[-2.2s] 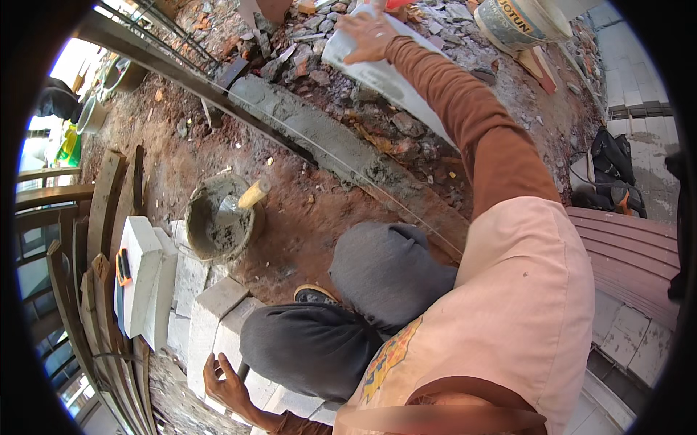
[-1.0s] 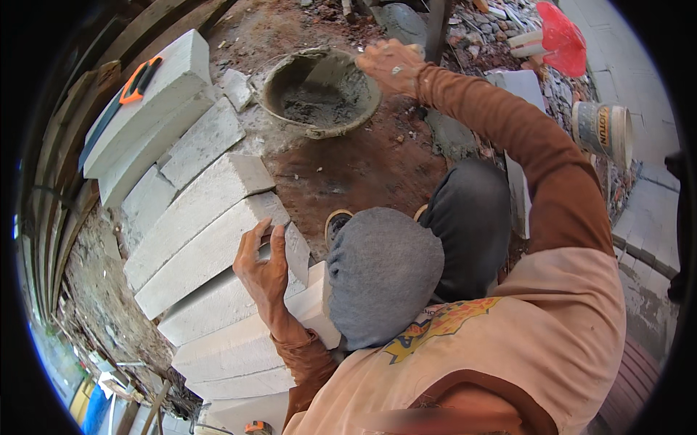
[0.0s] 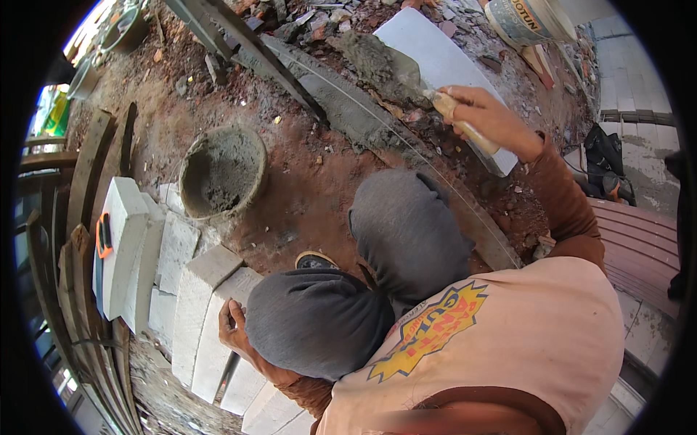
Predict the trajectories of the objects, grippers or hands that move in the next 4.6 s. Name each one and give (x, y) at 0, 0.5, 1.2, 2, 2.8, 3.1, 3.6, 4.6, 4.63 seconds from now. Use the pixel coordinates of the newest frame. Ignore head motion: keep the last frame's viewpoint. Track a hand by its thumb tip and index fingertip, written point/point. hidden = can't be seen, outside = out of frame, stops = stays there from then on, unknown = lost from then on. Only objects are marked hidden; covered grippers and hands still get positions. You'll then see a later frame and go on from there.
mortar trowel with wooden handle: (412, 85) (374, 71) (334, 77) (327, 76) (234, 139) (243, 169) (256, 142) (414, 105) (408, 92)
left hand: (231, 304)/(233, 300) (231, 309)/(233, 307) (228, 307)/(231, 309) (231, 309)/(233, 311) (240, 282)/(232, 276) (232, 284)/(226, 279) stops
right hand: (450, 108)/(440, 105) (384, 93)/(386, 92) (338, 72)/(345, 87) (343, 76)/(355, 86) (267, 131)/(254, 125) (263, 149)/(263, 140) (294, 125)/(301, 125) (427, 127)/(429, 130) (429, 121)/(430, 117)

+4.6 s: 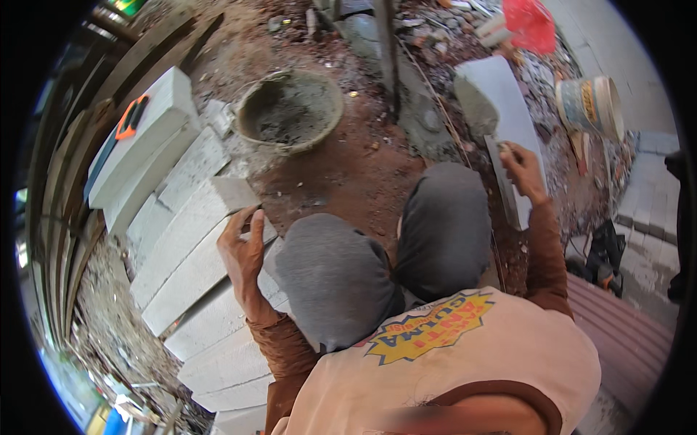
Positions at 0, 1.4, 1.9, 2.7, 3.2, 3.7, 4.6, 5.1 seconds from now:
mortar trowel with wooden handle: (484, 122) (326, 108) (459, 70) (303, 96) (314, 117) (449, 104) (474, 166) (369, 86)
left hand: (258, 215)/(252, 211) (259, 215)/(254, 210) (253, 215)/(248, 212) (258, 215)/(251, 210) (262, 213)/(256, 207) (256, 213)/(252, 209) (253, 210)/(247, 209) (295, 280)/(279, 235)
right hand: (489, 152)/(489, 150) (360, 106)/(362, 112) (463, 99)/(461, 87) (334, 105)/(323, 96) (342, 103)/(344, 102) (488, 135)/(474, 118) (488, 181)/(486, 181) (416, 114)/(412, 97)

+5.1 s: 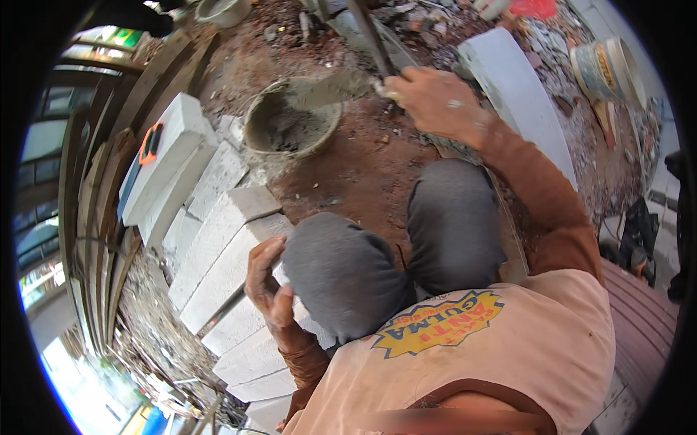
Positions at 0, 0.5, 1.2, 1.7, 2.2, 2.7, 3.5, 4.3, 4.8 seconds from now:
mortar trowel with wooden handle: (354, 86) (324, 113) (341, 105) (448, 26) outside (378, 45) (317, 110) stops
orange and black tape measure: hidden hidden hidden hidden hidden (251, 423) hidden (171, 324) (484, 153)
left hand: (293, 282)/(280, 241) (321, 296)/(305, 290) (321, 292)/(312, 281) (317, 260)/(309, 251) (315, 273)/(302, 268) (335, 246)/(325, 238) (280, 400)/(269, 417) (177, 348)/(151, 323) (351, 138)/(343, 128)
right hand: (408, 105)/(401, 88) (331, 102)/(332, 93) (365, 105)/(373, 114) (478, 39)/(469, 42) (392, 8)/outside (432, 50)/(411, 30) (322, 207)/(298, 213) (210, 348)/(162, 268) (416, 215)/(382, 106)

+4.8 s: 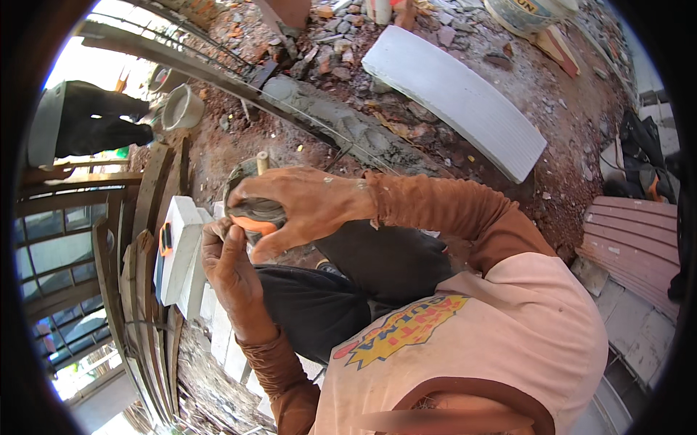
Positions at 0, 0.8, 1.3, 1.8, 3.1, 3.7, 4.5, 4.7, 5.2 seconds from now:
mortar trowel with wooden handle: (262, 165) (262, 165) (262, 165) (262, 165) (262, 165) (262, 165) (262, 165) (263, 172) (266, 188)
orange and black tape measure: (256, 216) (436, 124) (354, 116) (347, 112) (346, 112) (358, 106) (288, 150) (205, 253) (226, 322)
left hand: (224, 229)/(219, 224) (217, 188)/(219, 182) (230, 270)/(223, 267) (223, 272)/(219, 271) (220, 269)/(217, 269) (223, 267)/(217, 266) (219, 247)/(209, 241) (195, 265)/(204, 238) (236, 312)/(218, 318)
right hand: (264, 262)/(240, 197) (431, 118)/(425, 121) (339, 106)/(347, 116) (329, 103)/(338, 113) (329, 103)/(336, 111) (343, 92)/(344, 100) (263, 158)/(257, 137) (206, 256)/(191, 238) (279, 177)/(275, 163)

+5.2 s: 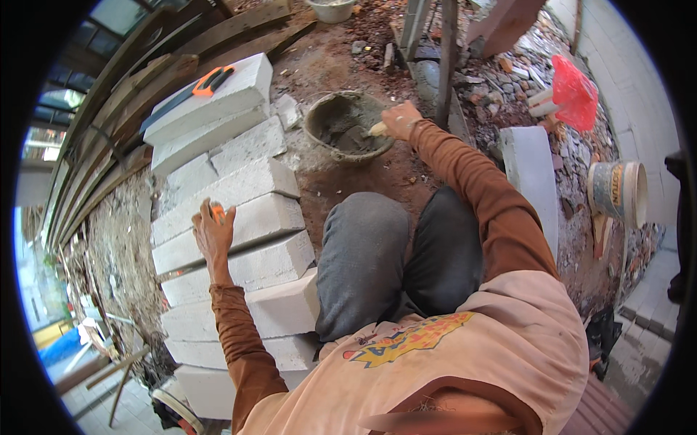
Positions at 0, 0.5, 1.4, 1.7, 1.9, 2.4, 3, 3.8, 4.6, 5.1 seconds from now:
mortar trowel with wooden handle: (370, 133) (379, 114) (544, 292) (537, 292) (538, 295) (591, 278) (591, 273) (528, 185) (550, 162) (520, 163)
long white concrete block: (534, 190) (534, 190) (532, 207) (530, 205) (531, 206) (546, 204) (543, 203) (538, 215) stops
orange and black tape measure: (217, 212) hidden hidden (247, 213) hidden hidden hidden hidden hidden hidden
left hand: (232, 209)/(206, 199) (228, 202)/(199, 199) (511, 132)/(500, 122) (515, 130)/(507, 130) (517, 130)/(512, 132) (532, 125)/(512, 129) (531, 126)/(529, 132) (513, 144)/(508, 146) (508, 147)/(504, 150) (502, 146)/(501, 151)
right hand: (388, 136)/(393, 123) (423, 148)/(426, 138) (528, 288)/(529, 293) (520, 288)/(520, 292) (522, 289)/(521, 294) (578, 275)/(575, 284) (575, 269)/(576, 280) (529, 206)/(526, 211) (532, 185)/(537, 190) (517, 176)/(524, 183)

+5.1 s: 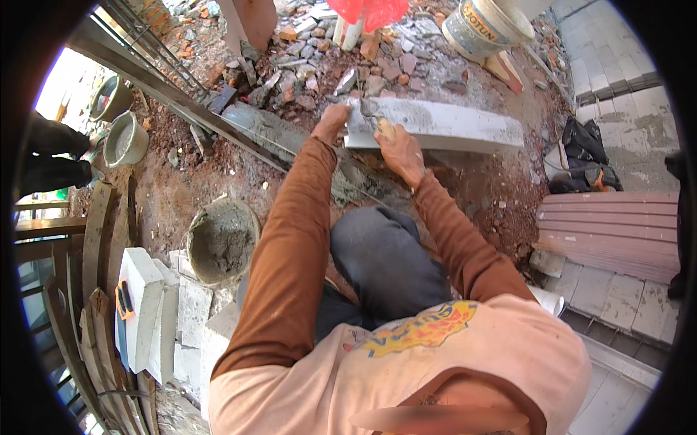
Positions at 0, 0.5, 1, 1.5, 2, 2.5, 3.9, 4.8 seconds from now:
mortar trowel with wooden handle: (371, 113) (370, 115) (376, 92) (407, 76) (398, 76) (382, 89) (384, 105) (372, 119)
right hand: (379, 132)/(392, 127) (376, 133)/(392, 129) (380, 124)/(393, 126) (390, 117)/(401, 120) (402, 113)/(409, 120) (386, 119)/(396, 121) (383, 143)/(397, 142) (382, 136)/(397, 137)

